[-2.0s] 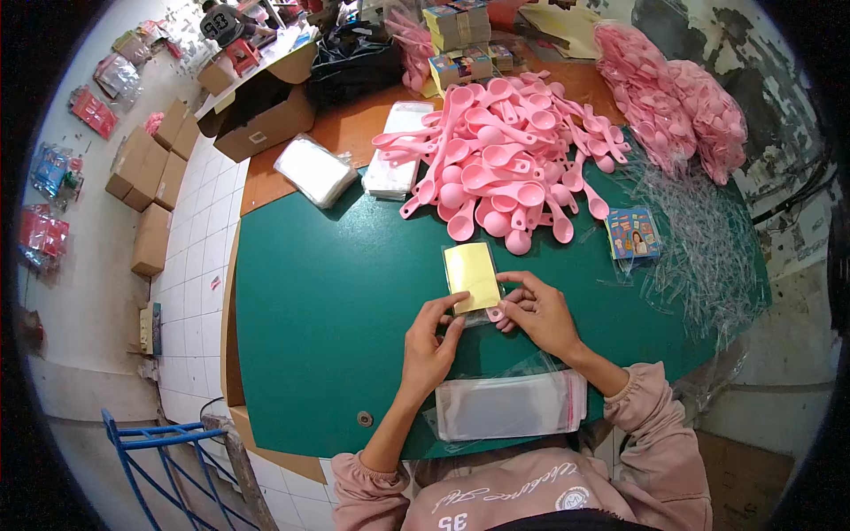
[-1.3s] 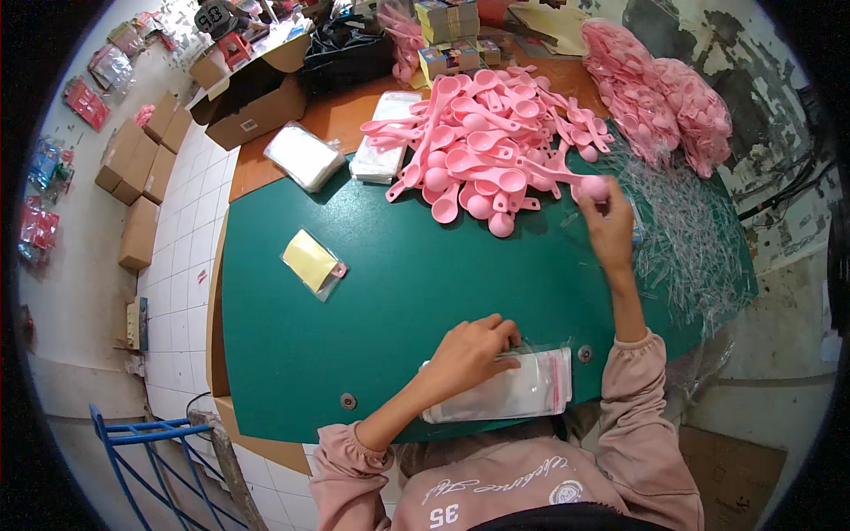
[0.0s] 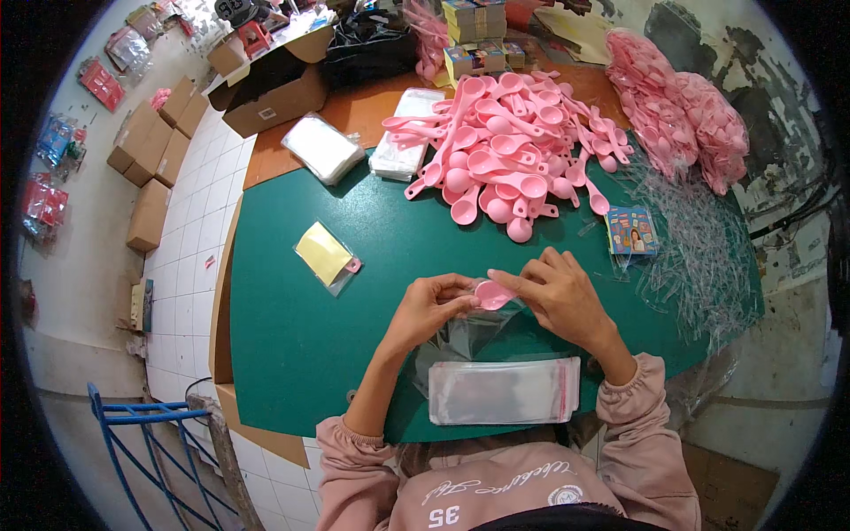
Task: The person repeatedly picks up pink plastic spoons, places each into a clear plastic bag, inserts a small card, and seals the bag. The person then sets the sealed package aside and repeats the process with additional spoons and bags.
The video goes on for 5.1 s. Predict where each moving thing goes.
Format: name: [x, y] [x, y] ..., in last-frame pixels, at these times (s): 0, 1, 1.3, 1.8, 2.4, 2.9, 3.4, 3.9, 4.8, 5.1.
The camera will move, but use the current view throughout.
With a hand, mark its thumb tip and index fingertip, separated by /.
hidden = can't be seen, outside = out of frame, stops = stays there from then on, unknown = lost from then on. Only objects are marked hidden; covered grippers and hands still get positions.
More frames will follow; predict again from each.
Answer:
pink plastic spoon: [505, 291] [454, 321] [465, 316] [438, 297] [471, 310] [475, 310] [473, 315] [470, 314] [488, 297] [482, 290]
clear plastic bag: [465, 329] [465, 305] [477, 300] [429, 286] [488, 295] [485, 300] [488, 299] [489, 295] [499, 288] [494, 283]
picture card with yellow back: [632, 230] [632, 230] [630, 230] [661, 197] [551, 244] [538, 274] [509, 279] [506, 281] [491, 281] [469, 275]
left hand: [475, 298]/[478, 289] [468, 284]/[483, 292] [463, 275]/[482, 278] [406, 280]/[440, 290] [481, 271]/[490, 280] [486, 272]/[491, 280] [481, 273]/[486, 282] [480, 278]/[485, 282] [452, 298]/[452, 283] [440, 283]/[448, 268]
right hand: [520, 295]/[496, 270] [500, 305]/[497, 281] [646, 223]/[655, 220] [680, 207]/[684, 201] [584, 238]/[580, 227] [574, 254]/[569, 242] [536, 291]/[518, 271] [567, 258]/[557, 244] [517, 288]/[523, 282] [525, 291]/[510, 267]

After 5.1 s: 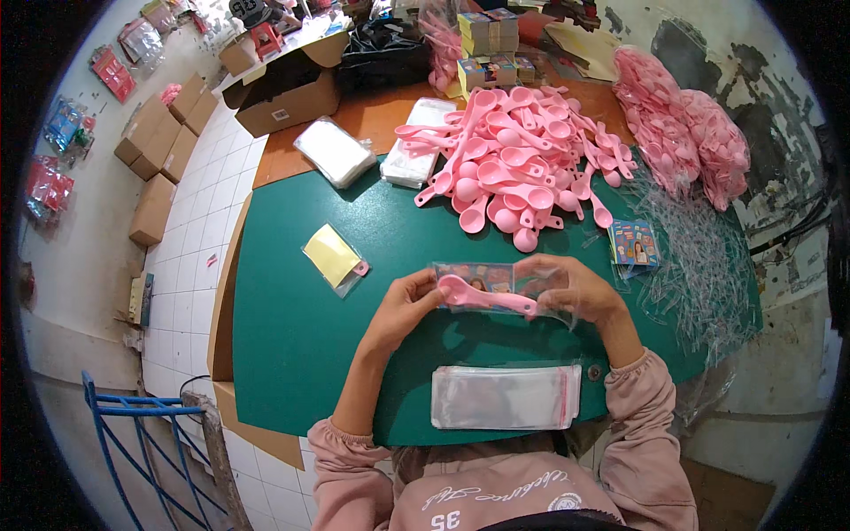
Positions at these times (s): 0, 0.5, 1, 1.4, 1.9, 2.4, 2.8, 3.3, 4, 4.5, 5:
pink plastic spoon: [487, 297] [494, 272] [473, 297] [476, 304] [477, 300] [468, 304] [473, 302] [477, 306] [479, 311] [420, 297] [306, 283]
clear plastic bag: [499, 291] [483, 270] [462, 283] [464, 287] [467, 286] [458, 289] [462, 286] [464, 291] [460, 282] [399, 269] [289, 270]
picture card with yellow back: [475, 281] [467, 247] [458, 267] [461, 274] [461, 266] [453, 270] [456, 267] [457, 271] [458, 275] [396, 262] [286, 265]
left hand: [447, 289]/[454, 275] [440, 293]/[432, 276] [452, 328]/[439, 289] [452, 325]/[443, 285] [456, 320]/[468, 303] [448, 320]/[457, 308] [455, 316]/[463, 308] [455, 340]/[456, 317] [448, 319]/[438, 314] [390, 302]/[384, 280] [502, 372]/[502, 345]
right hand: [529, 299]/[515, 276] [505, 291]/[499, 255] [472, 355]/[470, 336] [469, 360]/[471, 346] [686, 229]/[690, 223] [536, 344]/[531, 332] [592, 276]/[594, 232] [499, 318]/[494, 304] [491, 304]/[498, 301] [477, 241]/[480, 209] [504, 256]/[505, 216]

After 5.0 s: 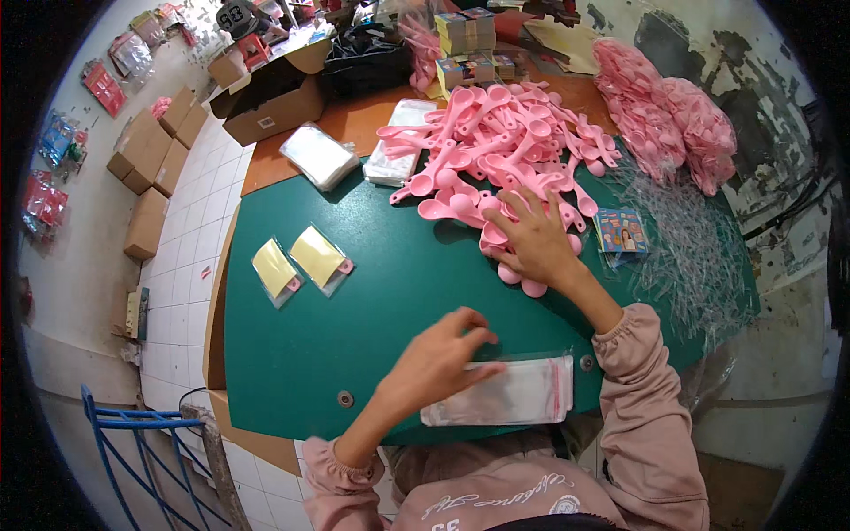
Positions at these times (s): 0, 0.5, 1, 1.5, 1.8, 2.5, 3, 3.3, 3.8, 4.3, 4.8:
pink plastic spoon: hidden [547, 227] [514, 253] [502, 258] [489, 275] [465, 284] [420, 307] [410, 303] [413, 306] [419, 309] [421, 305]
clear plastic bag: [498, 390] [497, 389] [456, 319] [451, 314] [459, 319] [443, 316] [429, 301] [424, 295] [427, 294] [437, 294] [437, 295]
picture card with yellow back: [620, 230] [620, 230] [620, 230] [620, 230] [620, 230] [620, 230] [620, 231] [620, 232] [658, 170] [499, 217] [494, 224]
left hand: [492, 367]/[490, 339] [509, 371]/[507, 352] [469, 290]/[470, 273] [467, 286]/[465, 278] [470, 284]/[473, 271] [457, 281]/[472, 284] [422, 252]/[453, 255] [423, 242]/[444, 250] [425, 249]/[445, 257] [440, 253]/[455, 259] [439, 247]/[454, 258]
right hand: [490, 251]/[488, 211] [521, 233]/[541, 194] [529, 264]/[512, 241] [521, 248]/[525, 233] [503, 258]/[509, 239] [505, 256]/[505, 251] [564, 218]/[553, 206] [638, 223]/[647, 216] [685, 176]/[685, 172] [536, 191]/[530, 183] [535, 200]/[525, 192]

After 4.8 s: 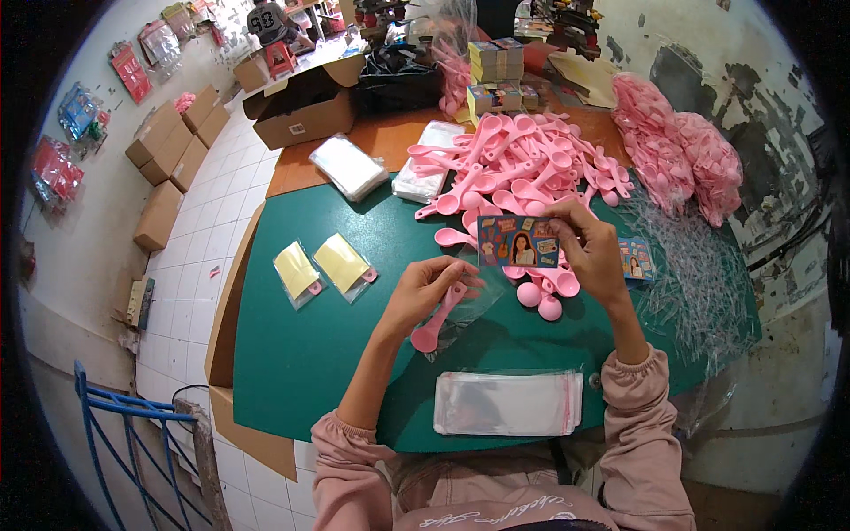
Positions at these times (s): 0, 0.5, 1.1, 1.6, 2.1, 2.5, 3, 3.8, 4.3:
pink plastic spoon: [440, 317] [443, 326] [435, 321] [436, 324] [437, 330] [441, 329] [478, 292] hidden hidden
clear plastic bag: [458, 307] [470, 313] [462, 304] [461, 308] [455, 317] [456, 318] [478, 280] [439, 285] [438, 286]
picture card with yellow back: [518, 242] [503, 296] [482, 286] [483, 287] [471, 305] [462, 305] [467, 274] [431, 274] [429, 274]
left hand: [461, 263]/[474, 274] [478, 285]/[482, 293] [461, 276]/[466, 287] [464, 278]/[469, 291] [468, 285]/[470, 285] [455, 307]/[447, 285] [430, 289]/[419, 261] [436, 330]/[422, 297] [435, 327]/[421, 295]
right hand: [555, 222]/[546, 214] [520, 269]/[509, 262] [597, 204]/[588, 184] [674, 205]/[675, 198] [491, 292]/[486, 285] [488, 299]/[481, 294] [488, 276]/[500, 271] [456, 350]/[453, 334] [455, 352]/[453, 334]

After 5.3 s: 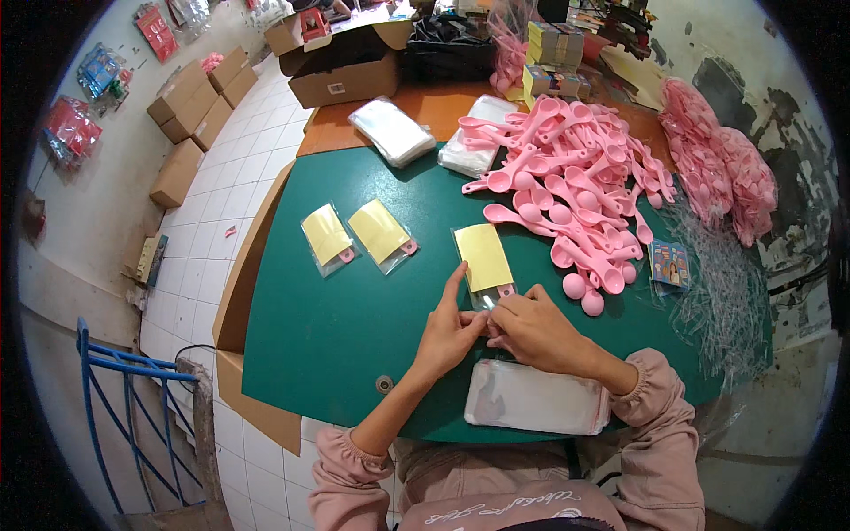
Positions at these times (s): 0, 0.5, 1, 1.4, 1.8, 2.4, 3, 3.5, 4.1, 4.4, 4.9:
pink plastic spoon: [505, 288] [509, 291] [500, 290] [480, 295] [498, 295] [503, 303] [481, 294] hidden hidden hidden hidden
clear plastic bag: [486, 268] [496, 273] [487, 281] [471, 271] [483, 274] [481, 272] [460, 264] [338, 224] hidden hidden hidden
picture card with yellow back: [483, 256] [492, 254] [482, 258] [472, 255] [481, 259] [481, 266] [459, 258] [336, 216] hidden hidden hidden
pink plastic spoon: hidden hidden hidden hidden hidden hidden hidden hidden [632, 285] [621, 285] [620, 361]
clear plastic bag: hidden hidden hidden hidden hidden [542, 397] [542, 397] [542, 397] [542, 397] [542, 397] [550, 378]
left hand: [485, 311]/[460, 265] [482, 304]/[488, 283] [469, 306]/[478, 301] [459, 315]/[459, 297] [469, 319]/[462, 302] [476, 317]/[468, 315] [446, 299]/[436, 265] [390, 259]/[379, 226] [283, 218]/[267, 204] [557, 386]/[557, 363] [553, 365]/[564, 353]
right hand: [491, 343]/[499, 330] [724, 240]/[724, 228] [514, 309]/[517, 295] [513, 323]/[511, 287] [509, 310]/[513, 299] [512, 294]/[520, 294] [538, 283]/[536, 257] [577, 267]/[571, 245] [636, 266]/[642, 251] [650, 276]/[649, 262] [648, 331]/[654, 325]

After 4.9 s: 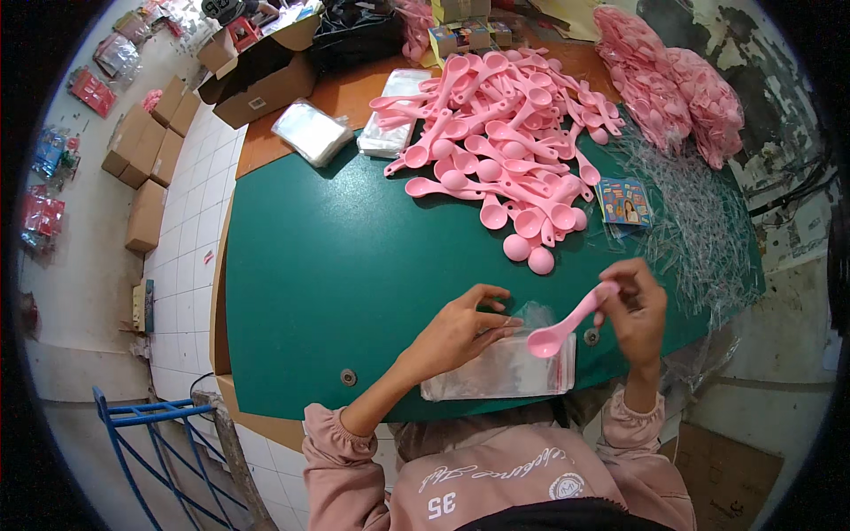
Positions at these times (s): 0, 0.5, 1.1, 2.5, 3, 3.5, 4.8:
pink plastic spoon: [572, 320] [566, 307] [538, 288] [452, 329] [450, 333] [446, 333] [443, 276]
clear plastic bag: [498, 348] [489, 306] [489, 323] [473, 310] [474, 314] [464, 317] [448, 278]
picture card with yellow back: [624, 202] [624, 202] [624, 202] [629, 204] [690, 157] [525, 258] [445, 262]
left hand: [505, 331]/[515, 318] [475, 299]/[470, 291] [484, 311]/[481, 286] [455, 275]/[477, 279] [457, 285]/[479, 288] [450, 284]/[472, 286] [407, 304]/[390, 270]
right hand: [599, 285]/[606, 277] [590, 281]/[601, 276] [574, 267]/[592, 260] [645, 204]/[656, 199] [695, 159]/[703, 153] [558, 248]/[553, 210] [471, 285]/[476, 268]

